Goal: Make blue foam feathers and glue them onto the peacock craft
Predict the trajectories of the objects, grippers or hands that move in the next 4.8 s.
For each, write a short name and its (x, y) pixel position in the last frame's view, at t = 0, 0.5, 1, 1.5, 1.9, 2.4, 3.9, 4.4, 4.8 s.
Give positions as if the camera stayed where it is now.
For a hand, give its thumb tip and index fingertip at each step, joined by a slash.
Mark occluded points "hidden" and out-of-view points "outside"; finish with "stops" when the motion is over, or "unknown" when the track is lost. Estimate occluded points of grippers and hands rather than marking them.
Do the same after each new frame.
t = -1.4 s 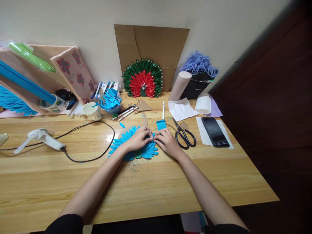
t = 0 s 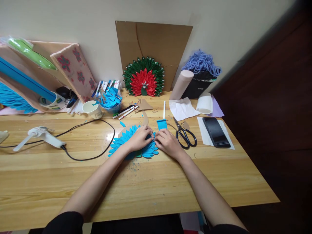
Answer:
right hand: (156, 140)/(154, 142) (156, 140)/(154, 142) (161, 137)/(160, 137) (158, 139)/(158, 139) (157, 140)/(156, 137) (157, 137)/(156, 137) (156, 139)/(154, 136) (156, 139)/(154, 136) (159, 139)/(158, 136)

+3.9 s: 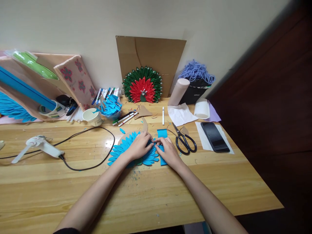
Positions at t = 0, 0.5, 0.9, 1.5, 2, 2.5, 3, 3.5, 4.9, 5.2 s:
blue foam peacock craft: (135, 151) (134, 151) (134, 151) (134, 152) (135, 150) (137, 150) (136, 143) (141, 144) (149, 131) (146, 134)
left hand: (153, 143)/(154, 143) (154, 144)/(154, 143) (154, 145)/(154, 144) (154, 145)/(154, 144) (121, 137)/(121, 138) (129, 138)/(125, 139) (124, 131)/(124, 135) (126, 132)/(128, 136) (125, 134)/(129, 134) (130, 138)/(132, 138)
right hand: (157, 146)/(154, 143) (157, 146)/(154, 142) (159, 145)/(158, 143) (163, 145)/(162, 146) (158, 150)/(158, 154) (157, 149)/(158, 152) (165, 137)/(164, 139) (159, 141)/(160, 143) (167, 137)/(165, 136) (165, 140)/(163, 139)

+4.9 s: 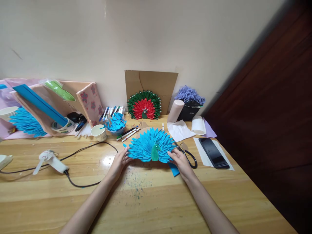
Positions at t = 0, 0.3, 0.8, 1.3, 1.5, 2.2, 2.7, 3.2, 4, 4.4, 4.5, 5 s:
blue foam peacock craft: (152, 146) (149, 149) (158, 142) (154, 144) (154, 141) (152, 139) (152, 139) (152, 144) stops
small blue foam feather: (125, 146) (125, 146) (125, 146) (125, 146) (125, 146) (127, 146) (127, 149) (126, 148) (45, 177) (49, 179) (50, 180) (55, 178)
white hot glue gun: (54, 161) (54, 161) (54, 161) (54, 161) (54, 161) (54, 161) (54, 161) (54, 161) (56, 164) (64, 160) (70, 163) (73, 174)
left hand: (130, 149)/(133, 149) (134, 153)/(135, 152) (131, 150)/(134, 151) (136, 157)/(135, 167) (140, 164)/(137, 173) (126, 148)/(128, 143) (126, 149)/(126, 150) (125, 149)/(126, 149) (34, 186)/(39, 180) (39, 186)/(41, 184) (40, 186)/(42, 184) (46, 185)/(48, 183)
right hand: (168, 152)/(167, 151) (166, 154)/(165, 155) (173, 148)/(171, 147) (167, 152)/(166, 149) (165, 152)/(165, 150) (165, 149)/(167, 143) (171, 149)/(172, 143) (167, 152)/(165, 147) (57, 175)/(63, 166) (61, 174)/(64, 174) (65, 176)/(70, 178) (69, 187)/(74, 189)

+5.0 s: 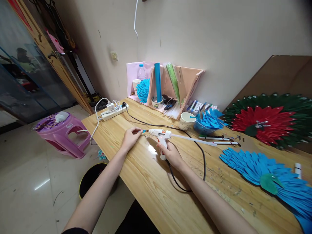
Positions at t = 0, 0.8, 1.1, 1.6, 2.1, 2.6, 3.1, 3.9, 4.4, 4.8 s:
blue foam peacock craft: (267, 174) (267, 174) (267, 174) (267, 174) (267, 174) (267, 174) (267, 174) (259, 166) (262, 165) (221, 183)
small blue foam feather: (144, 131) (144, 132) (145, 132) (144, 131) (137, 126) (182, 148) outside outside outside outside
white hot glue gun: (162, 136) (162, 136) (162, 136) (163, 135) (151, 117) stops
left hand: (143, 131)/(143, 131) (144, 132)/(144, 131) (144, 131)/(144, 131) (144, 131)/(143, 131) (138, 128)/(137, 127) (184, 152)/(184, 149) (311, 231)/(299, 220) (253, 149)/(236, 146) (267, 160)/(247, 156) (224, 170)/(213, 156)
right hand: (159, 143)/(158, 147) (159, 143)/(158, 148) (159, 143)/(159, 150) (159, 142)/(158, 145) (147, 122)/(148, 124) (189, 151)/(184, 150) (306, 229)/(286, 211) outside outside outside

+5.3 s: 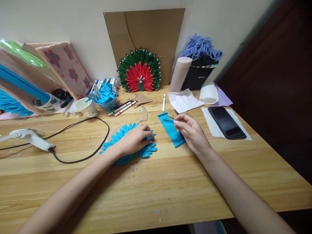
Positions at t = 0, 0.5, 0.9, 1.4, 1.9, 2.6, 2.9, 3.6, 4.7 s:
small blue foam feather: (169, 120) (169, 121) (165, 127) (155, 138) (154, 138) (152, 137) (152, 136) (151, 137) hidden
left hand: (153, 141)/(155, 141) (153, 141)/(155, 139) (152, 135)/(152, 138) (150, 135)/(150, 138) (150, 135)/(150, 137) (150, 134)/(151, 137) (150, 135)/(152, 136) (150, 137)/(152, 135) (151, 134)/(151, 131)
right hand: (175, 121)/(176, 120) (174, 121)/(176, 120) (169, 127)/(170, 126) (160, 137)/(159, 137) (158, 138)/(157, 137) (155, 138)/(154, 137) (155, 137)/(153, 137) (153, 138)/(153, 137) (160, 134)/(159, 136)

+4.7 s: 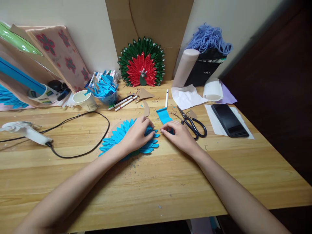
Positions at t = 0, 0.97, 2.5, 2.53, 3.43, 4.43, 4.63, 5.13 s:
blue foam peacock craft: (131, 138) (127, 142) (138, 136) (138, 136) (139, 136) (137, 126) (143, 88) (148, 96)
left hand: (153, 130)/(153, 127) (130, 124)/(125, 123) unknown
right hand: (162, 130)/(161, 132) (162, 129)/(162, 132) (164, 126)/(169, 129) (165, 126)/(169, 129) (165, 126)/(169, 128) (180, 112)/(173, 116) (182, 115)/(182, 117) (192, 126)/(193, 122)

